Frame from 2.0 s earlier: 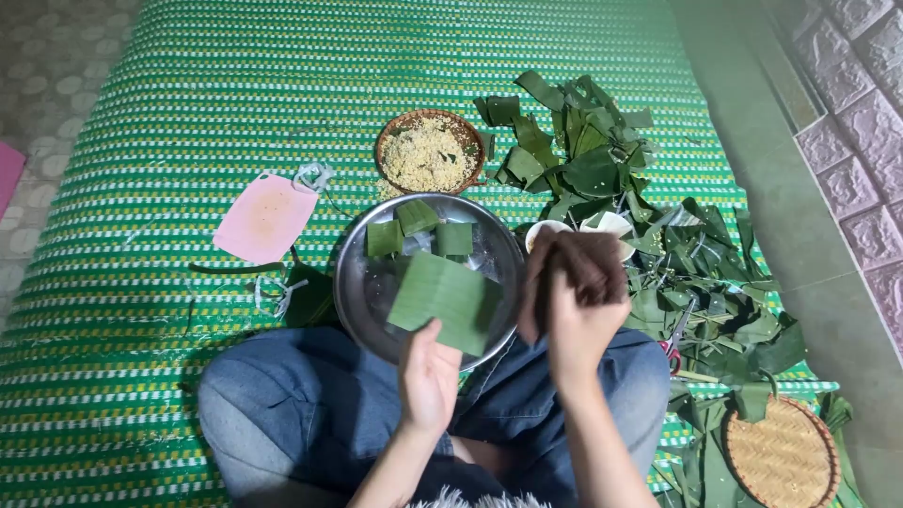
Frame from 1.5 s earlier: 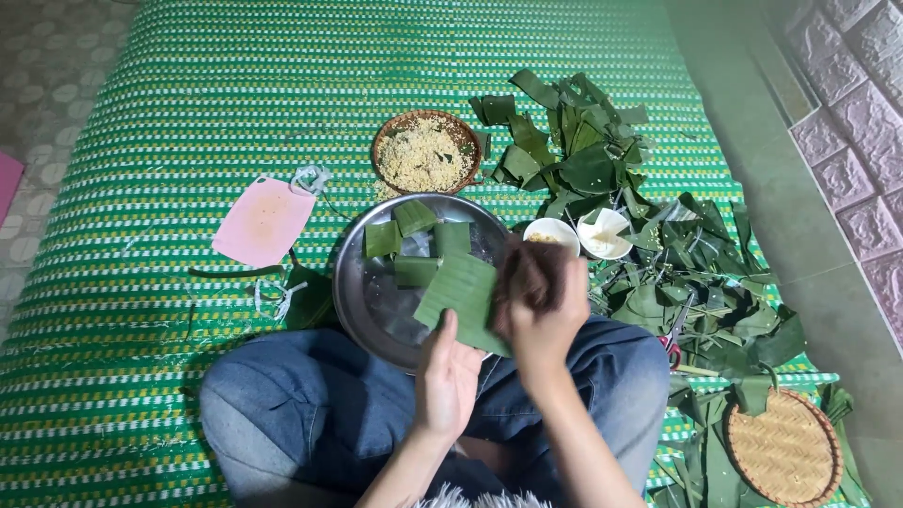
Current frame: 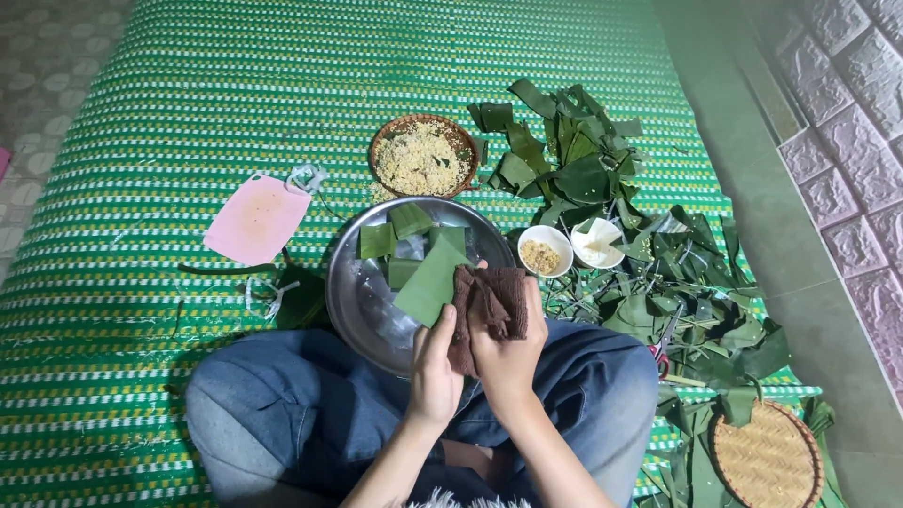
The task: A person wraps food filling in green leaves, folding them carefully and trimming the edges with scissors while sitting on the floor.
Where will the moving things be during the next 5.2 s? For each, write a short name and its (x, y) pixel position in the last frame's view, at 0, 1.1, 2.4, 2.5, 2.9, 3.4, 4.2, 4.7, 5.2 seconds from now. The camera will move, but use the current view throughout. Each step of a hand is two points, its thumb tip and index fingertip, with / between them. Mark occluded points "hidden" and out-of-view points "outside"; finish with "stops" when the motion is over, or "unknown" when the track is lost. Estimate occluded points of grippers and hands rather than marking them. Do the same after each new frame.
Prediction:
large square banana leaf piece: (435, 282) (506, 376) (480, 389) (490, 387) (487, 320) (434, 280) (443, 287) (438, 310) (453, 299)
brown cloth: (488, 310) (550, 258) (485, 304) (491, 288) (572, 271) (484, 340) (477, 337) (551, 269) (507, 291)
left hand: (441, 319)/(459, 309) (483, 403)/(508, 377) (461, 333)/(494, 315) (479, 346)/(508, 321) (469, 339)/(477, 321) (435, 320)/(465, 295) (438, 325)/(462, 311) (440, 347)/(462, 332) (459, 338)/(472, 368)
right hand: (470, 305)/(482, 284) (542, 261)/(556, 236) (468, 326)/(489, 290) (485, 306)/(501, 274) (579, 251)/(578, 239) (467, 333)/(474, 310) (461, 337)/(470, 304) (545, 259)/(556, 240) (499, 285)/(510, 263)

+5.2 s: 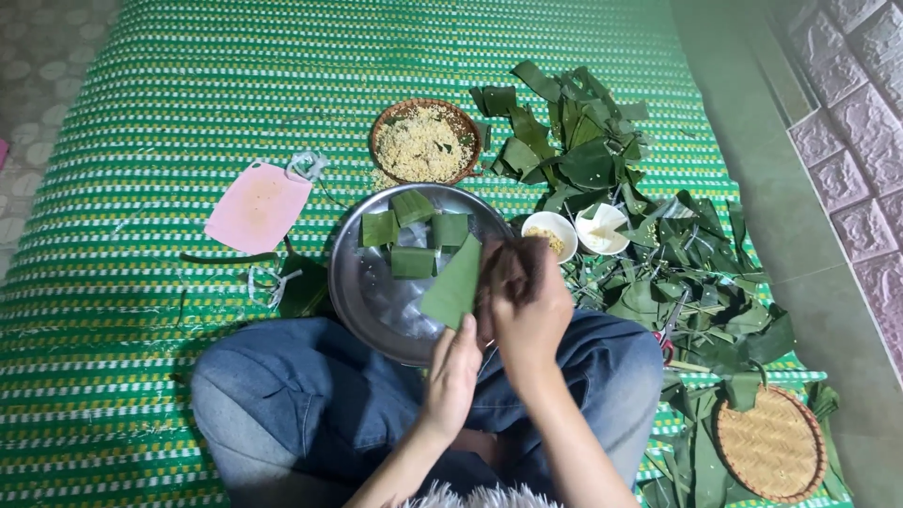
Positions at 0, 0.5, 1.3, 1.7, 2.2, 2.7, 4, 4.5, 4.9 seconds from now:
large square banana leaf piece: (456, 286) (440, 269) (439, 265) (475, 324) (431, 279) (390, 281) (392, 289) (440, 312) (417, 293)
brown cloth: (511, 278) (481, 305) (470, 297) (520, 250) (475, 286) (481, 304) (474, 380) (504, 277) (490, 306)
left hand: (461, 326)/(474, 355) (452, 322)/(467, 314) (438, 310)/(458, 292) (463, 352)/(477, 373) (446, 320)/(461, 308) (407, 321)/(413, 317) (400, 301)/(416, 292) (460, 339)/(469, 321) (432, 313)/(443, 289)
right hand: (503, 272)/(513, 250) (470, 311)/(484, 276) (455, 309)/(466, 277) (517, 245)/(526, 218) (470, 293)/(477, 269) (472, 304)/(480, 272) (475, 407)/(451, 377) (493, 275)/(509, 262) (488, 303)/(489, 276)

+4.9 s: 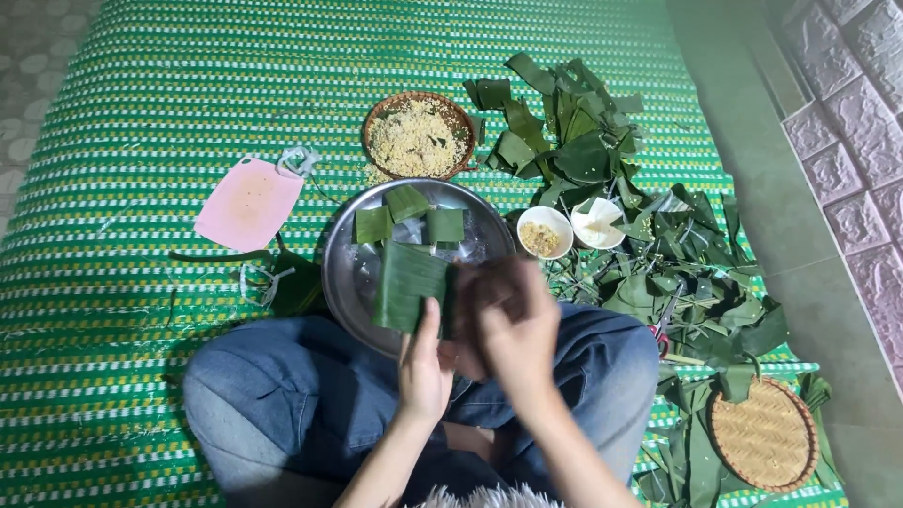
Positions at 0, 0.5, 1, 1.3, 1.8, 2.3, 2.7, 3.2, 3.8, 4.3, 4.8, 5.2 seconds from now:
large square banana leaf piece: (413, 291) (476, 321) (443, 301) (472, 328) (440, 305) (451, 297) (409, 293) (476, 338) (437, 314) (440, 305) (462, 334) (400, 290)
brown cloth: (487, 303) (565, 262) (496, 286) (557, 252) (498, 278) (535, 287) (460, 292) (532, 254) (470, 287) (516, 292) (514, 255) (476, 304)
left hand: (429, 311)/(440, 286) (478, 337)/(488, 312) (455, 322)/(483, 297) (457, 339)/(485, 318) (457, 331)/(479, 328) (469, 343)/(469, 320) (440, 318)/(460, 297) (464, 346)/(470, 322) (440, 323)/(474, 315) (402, 294)/(432, 269) (475, 328)/(467, 314) (418, 292)/(424, 291)
right hand: (484, 300)/(486, 273) (574, 251)/(574, 240) (489, 290)/(503, 266) (559, 247)/(563, 229) (483, 281)/(500, 252) (528, 263)/(525, 259) (443, 294)/(449, 278) (530, 245)/(532, 231) (456, 299)/(471, 273) (510, 274)/(516, 261) (508, 251)/(515, 235) (465, 285)/(464, 282)

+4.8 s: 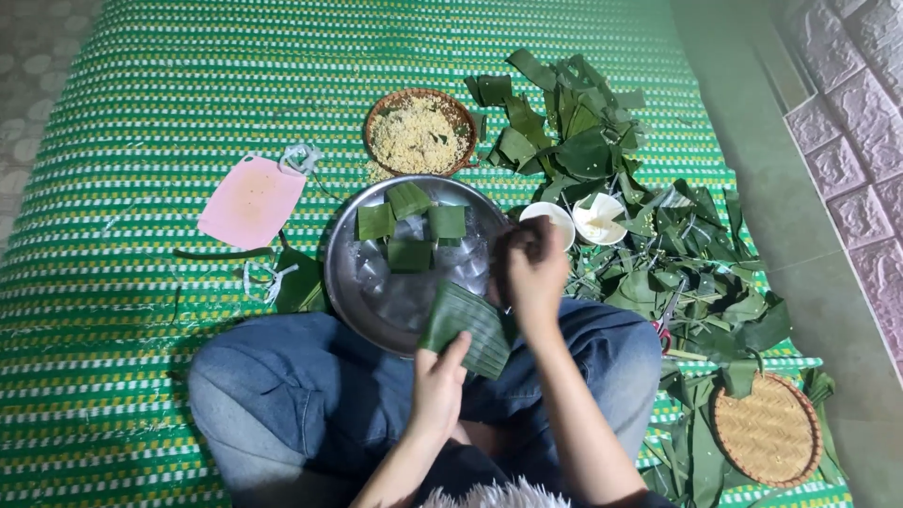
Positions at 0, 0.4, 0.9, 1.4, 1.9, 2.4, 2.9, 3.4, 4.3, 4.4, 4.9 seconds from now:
large square banana leaf piece: (467, 330) (404, 286) (417, 297) (424, 285) (418, 301) (479, 378) (472, 362) (429, 311) (437, 321) (436, 322) (454, 334)
brown cloth: (519, 251) (481, 300) (473, 280) (473, 309) (529, 276) (469, 265) (478, 284) (517, 320) (463, 319) (463, 318) (490, 277)
left hand: (480, 324)/(472, 310) (423, 288)/(429, 287) (436, 324)/(459, 333) (429, 319)/(455, 305) (413, 319)/(418, 298) (463, 400)/(477, 328) (469, 380)/(483, 327) (419, 328)/(423, 310) (442, 332)/(449, 310) (438, 331)/(448, 312) (434, 338)/(447, 319)
right hand: (513, 247)/(521, 231) (471, 280)/(469, 278) (462, 281)/(474, 265) (462, 320)/(467, 284) (524, 261)/(522, 256) (460, 277)/(467, 244) (466, 297)/(473, 268) (510, 306)/(515, 289) (449, 317)/(466, 282) (451, 315)/(468, 280) (488, 280)/(489, 248)

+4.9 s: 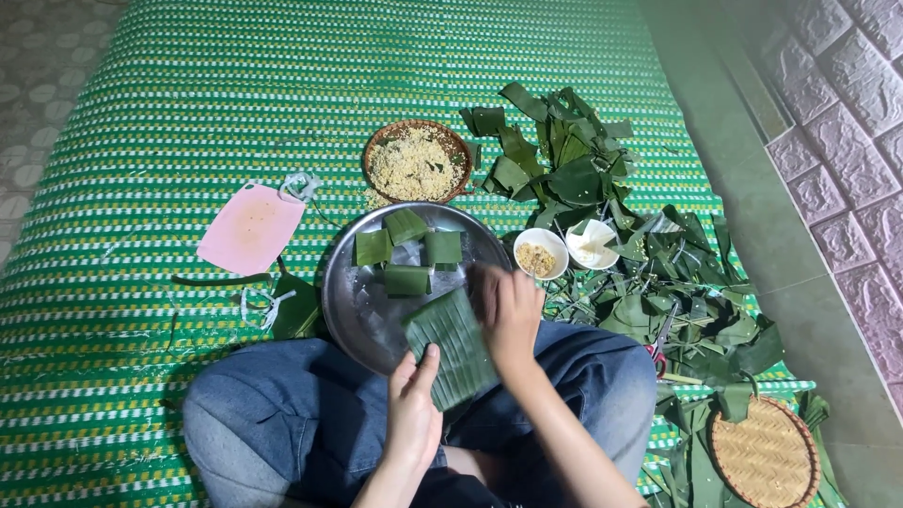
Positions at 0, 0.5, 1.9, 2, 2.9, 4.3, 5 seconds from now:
large square banana leaf piece: (451, 349) (393, 312) (509, 331) (510, 332) (494, 341) (422, 301) (430, 299)
brown cloth: (487, 292) (463, 324) (453, 311) stops
small folded banana leaf: (372, 247) (372, 247) (372, 247) (372, 247) (370, 287) hidden (358, 273)
small folded banana leaf: (405, 224) (405, 224) (405, 224) (405, 224) (409, 254) (402, 246) (402, 246)
small folded banana leaf: (443, 247) (443, 247) (443, 247) (443, 247) (447, 276) hidden hidden
small folded banana leaf: (406, 279) (406, 279) (415, 283) (414, 288) (420, 324) (409, 316) (409, 316)
left hand: (432, 353)/(444, 334) (373, 317)/(386, 303) (402, 288)/(411, 274) (402, 289)/(410, 279) (405, 308)/(418, 297) (409, 272)/(414, 283) (424, 293)/(426, 285)
right hand: (484, 295)/(485, 264) (461, 322)/(479, 306) (532, 332)/(528, 326) (531, 333)/(527, 327) (511, 346)/(512, 338) (431, 276)/(424, 270) (435, 283)/(434, 271)

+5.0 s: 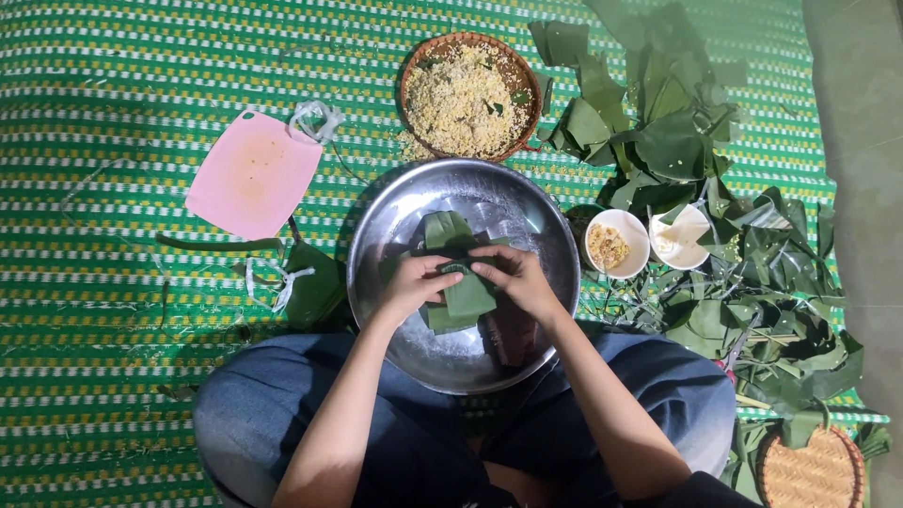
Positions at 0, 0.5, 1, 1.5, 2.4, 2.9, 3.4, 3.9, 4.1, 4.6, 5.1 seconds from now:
large square banana leaf piece: (464, 286) (460, 283) (453, 284) (454, 289) (455, 288) (458, 289) (454, 299) (446, 287) (445, 278) (450, 267) (454, 255)
small folded banana leaf: (394, 268) (394, 268) (394, 268) (394, 268) (394, 268) (394, 268) (394, 268) (400, 250) (404, 249) hidden hidden
left hand: (458, 278)/(458, 266) (460, 272)/(460, 260) (455, 272)/(456, 263) (458, 274)/(460, 270) (456, 275)/(461, 269) (457, 275)/(462, 269) (441, 277)/(441, 271) (417, 248)/(413, 235) (412, 259)/(417, 226) (438, 256)/(428, 227) (440, 247)/(448, 222)
right hand: (475, 271)/(473, 256) (472, 272)/(475, 261) (467, 271)/(469, 261) (464, 269)/(464, 263) (473, 271)/(477, 268) (476, 270)/(479, 267) (470, 278)/(473, 266) (460, 268)/(463, 263) (458, 258)/(465, 253) (465, 245)/(476, 236) (433, 276)/(444, 268)

